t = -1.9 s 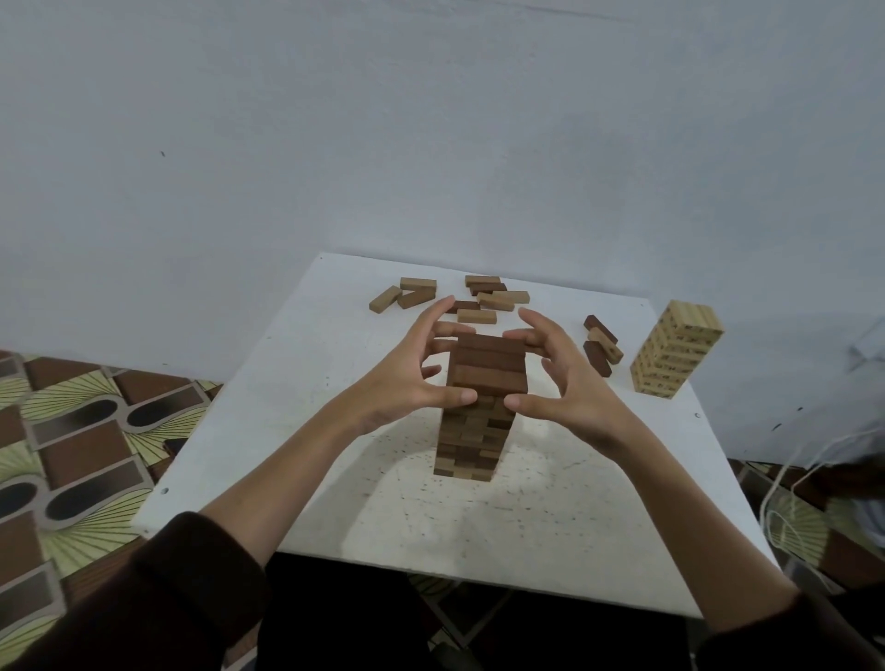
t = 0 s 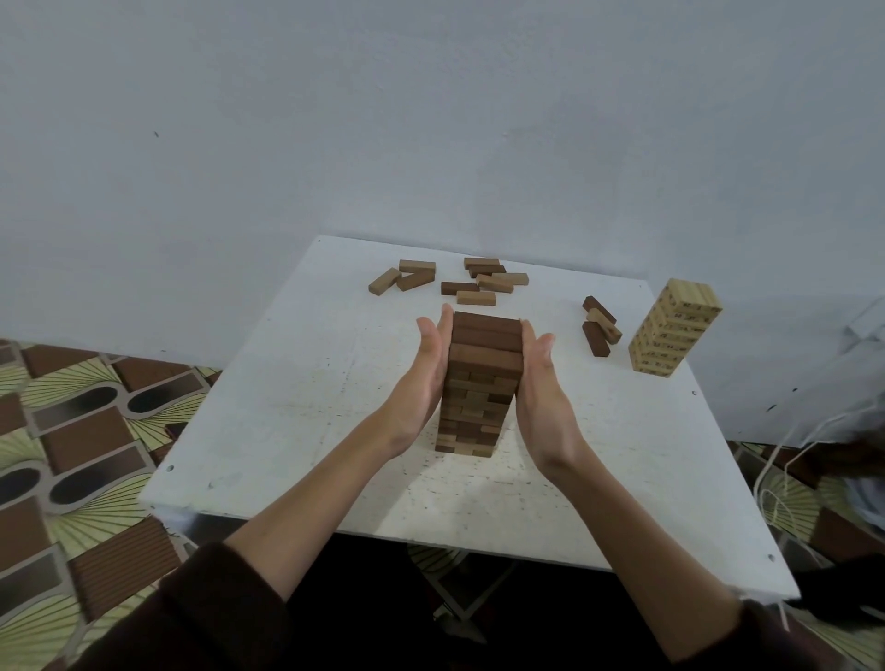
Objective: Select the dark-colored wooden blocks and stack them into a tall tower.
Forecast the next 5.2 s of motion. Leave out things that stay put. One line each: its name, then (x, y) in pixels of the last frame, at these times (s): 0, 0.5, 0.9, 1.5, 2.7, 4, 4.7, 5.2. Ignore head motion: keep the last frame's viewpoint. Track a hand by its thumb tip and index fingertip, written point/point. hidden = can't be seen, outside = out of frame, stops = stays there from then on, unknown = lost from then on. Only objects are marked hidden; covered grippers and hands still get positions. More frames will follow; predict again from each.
dark brown wooden block: (595, 339) (595, 339) (595, 339) (595, 339) (595, 339) hidden (495, 349) (486, 339)
light tan wooden block: (604, 327) (604, 327) (604, 327) (604, 327) (604, 327) hidden hidden (511, 351)
dark reddish-brown wooden block: (599, 309) (599, 309) (599, 309) (599, 309) (599, 309) (593, 303) (499, 306) (518, 319)
left hand: (439, 326)/(467, 320) (484, 378)/(455, 289) (491, 377)/(460, 287) (464, 299)/(458, 286) (427, 350)/(458, 346) (456, 330)/(454, 313) (492, 348)/(490, 330) (476, 335)/(487, 323)
right hand: (541, 339)/(517, 319) (485, 384)/(512, 300) (481, 380)/(506, 294) (500, 341)/(513, 294) (538, 359)/(481, 351) (590, 333)/(595, 303) (502, 315)/(496, 304) (513, 325)/(509, 318)

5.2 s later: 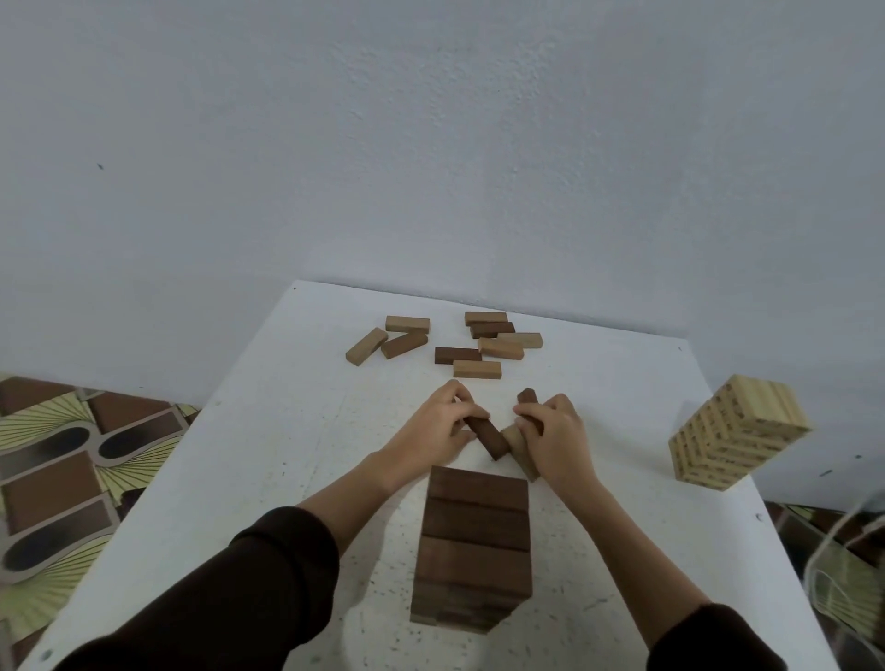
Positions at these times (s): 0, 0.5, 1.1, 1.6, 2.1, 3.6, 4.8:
dark brown wooden block: (487, 436) (483, 442) (462, 438) (458, 439) (458, 438) (442, 525) (440, 527)
light tan wooden block: (519, 450) (518, 451) (482, 441) (476, 442) (476, 441) (481, 525) (480, 527)
dark reddish-brown wooden block: (528, 407) (535, 437) (497, 429) (495, 443) (495, 443) (519, 546) (517, 554)
left hand: (475, 426)/(489, 408) (462, 440)/(478, 425) (468, 456)/(461, 381) (490, 463)/(480, 391) (490, 462)/(477, 390) (472, 560)/(467, 393) (475, 574)/(454, 400)
right hand: (523, 412)/(518, 399) (522, 444)/(530, 410) (489, 439)/(501, 388) (455, 466)/(480, 397) (463, 464)/(481, 394) (471, 560)/(504, 409) (469, 591)/(500, 414)

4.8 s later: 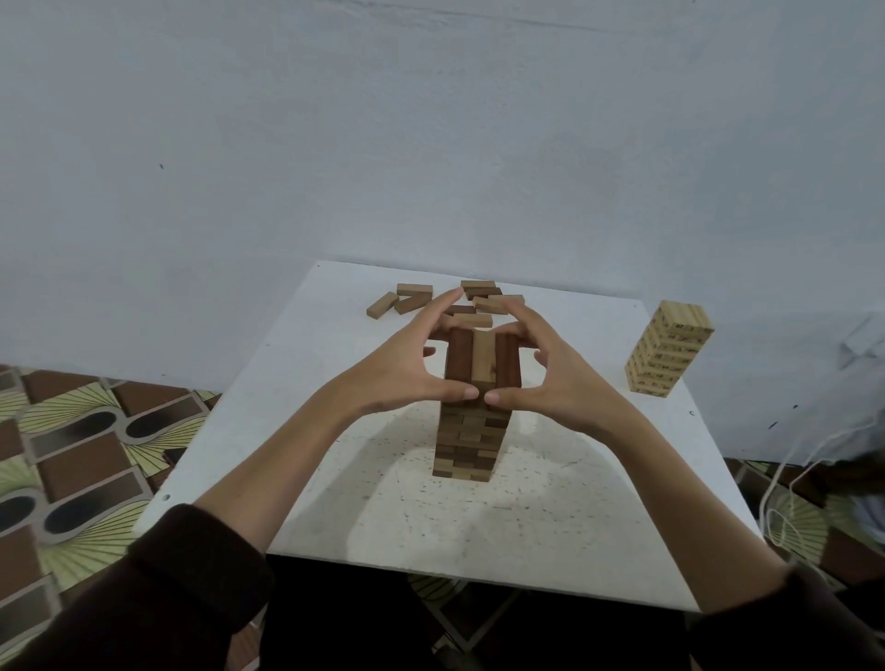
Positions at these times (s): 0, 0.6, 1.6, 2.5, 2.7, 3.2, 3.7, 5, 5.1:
medium brown wooden block: (412, 303) (412, 303) (412, 303) (412, 303) (412, 303) (412, 303) (412, 303) (440, 326) (440, 332)
dark brown wooden block: (462, 310) (462, 310) (462, 310) (462, 310) (462, 310) (462, 310) (462, 310) (454, 330) (455, 335)
light brown wooden block: (473, 321) (473, 321) (473, 321) (473, 321) (473, 321) (473, 321) (473, 321) (464, 341) (468, 342)
left hand: (482, 390)/(463, 292) (473, 296)/(452, 292) (482, 354)/(454, 307) (489, 395)/(458, 298) (451, 308)/(450, 302) (431, 325)/(455, 312) (421, 323)/(424, 319) (448, 336)/(444, 309) (452, 353)/(445, 310)
right hand: (479, 392)/(494, 299) (491, 347)/(506, 300) (493, 341)/(484, 327) (480, 396)/(503, 307) (510, 326)/(516, 302) (528, 333)/(482, 326) (527, 331)/(519, 321) (469, 341)/(465, 315) (477, 344)/(473, 316)

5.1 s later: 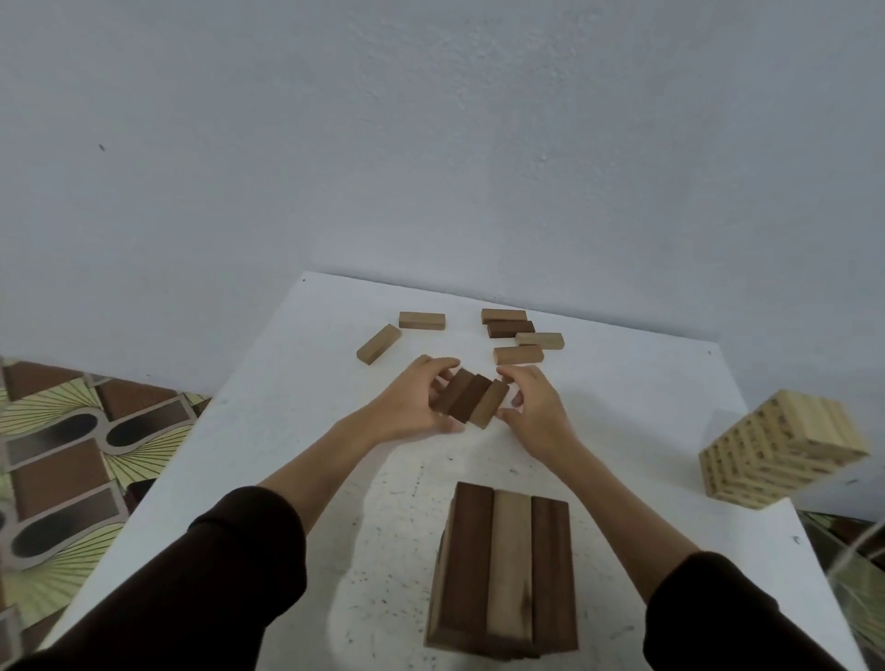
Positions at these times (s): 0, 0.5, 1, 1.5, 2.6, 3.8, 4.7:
medium brown wooden block: (451, 392) (455, 408) (457, 408) (468, 400) (480, 396) (495, 364) (532, 506)
dark brown wooden block: (470, 397) (475, 411) (476, 412) (477, 415) (480, 412) (495, 379) (532, 551)
light brown wooden block: (488, 404) (494, 410) (494, 415) (486, 430) (479, 430) (494, 400) (531, 598)
left hand: (465, 425)/(460, 359) (483, 446)/(474, 366) (481, 443)/(459, 353) (491, 456)/(466, 355) (470, 440)/(452, 352) (480, 413)/(456, 322) (496, 610)/(478, 400)
right hand: (500, 407)/(496, 367) (475, 439)/(488, 367) (480, 431)/(490, 368) (471, 446)/(493, 367) (477, 444)/(499, 362) (496, 417)/(515, 333) (538, 645)/(556, 434)

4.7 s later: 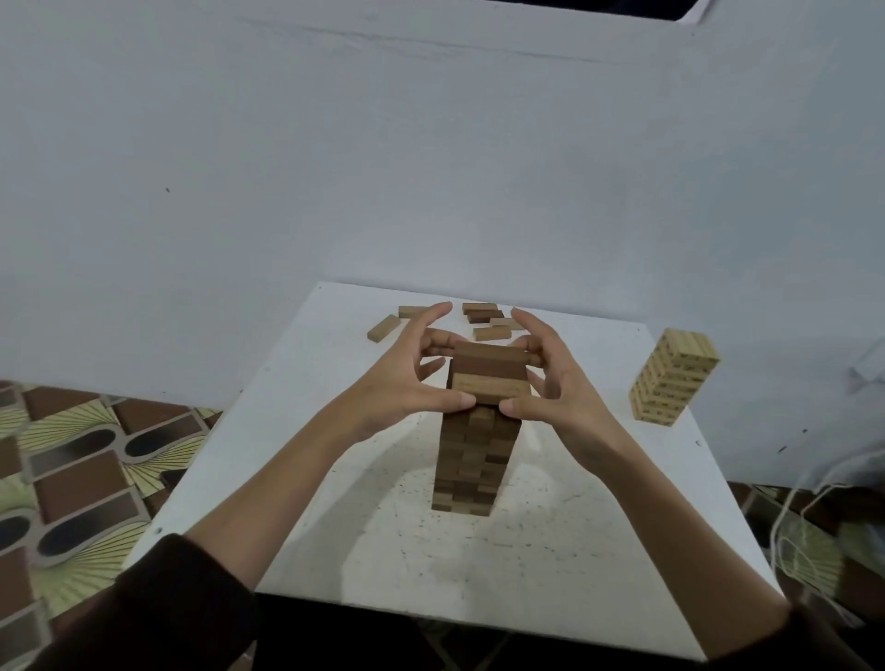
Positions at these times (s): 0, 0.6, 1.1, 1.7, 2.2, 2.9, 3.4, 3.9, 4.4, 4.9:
left hand: (473, 403)/(459, 308) (481, 422)/(460, 318) (485, 418)/(460, 313) (485, 419)/(461, 311) (491, 420)/(463, 311) (438, 364)/(451, 350) unknown
right hand: (495, 406)/(502, 314) (491, 424)/(501, 330) (477, 423)/(500, 323) (478, 423)/(499, 324) (479, 422)/(497, 326) (537, 376)/(515, 355) unknown

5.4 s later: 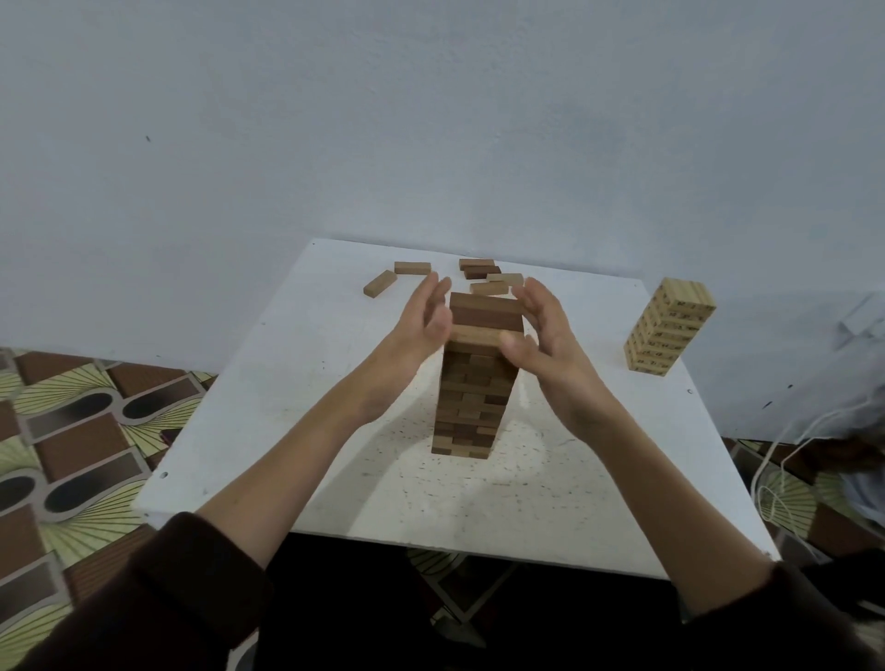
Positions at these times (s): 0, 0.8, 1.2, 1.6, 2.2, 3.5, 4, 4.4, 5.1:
tan wooden block: (379, 284) (379, 284) (379, 284) (379, 284) (379, 284) hidden (418, 305) (434, 298) (447, 319)
tan wooden block: (412, 267) (412, 267) (412, 267) (412, 267) (412, 267) (449, 303) (447, 301) (447, 300) (460, 322)
warm brown wooden block: (489, 288) (489, 288) (489, 288) (489, 288) (489, 288) (467, 306) (467, 309) (461, 300) (474, 319)
left hand: (471, 292)/(447, 271) (452, 301)/(463, 288) (459, 322)/(449, 291) (444, 297)/(444, 288) (391, 311)/(379, 296) (433, 302)/(456, 297) (432, 294)/(409, 276) (452, 299)/(431, 273) (460, 339)/(458, 289)
right hand: (489, 332)/(502, 280) (510, 318)/(502, 295) (500, 352)/(497, 296) (510, 335)/(524, 295) (512, 304)/(505, 285) (461, 318)/(462, 295) (464, 328)/(461, 287) (454, 321)/(448, 272) (463, 341)/(464, 291)

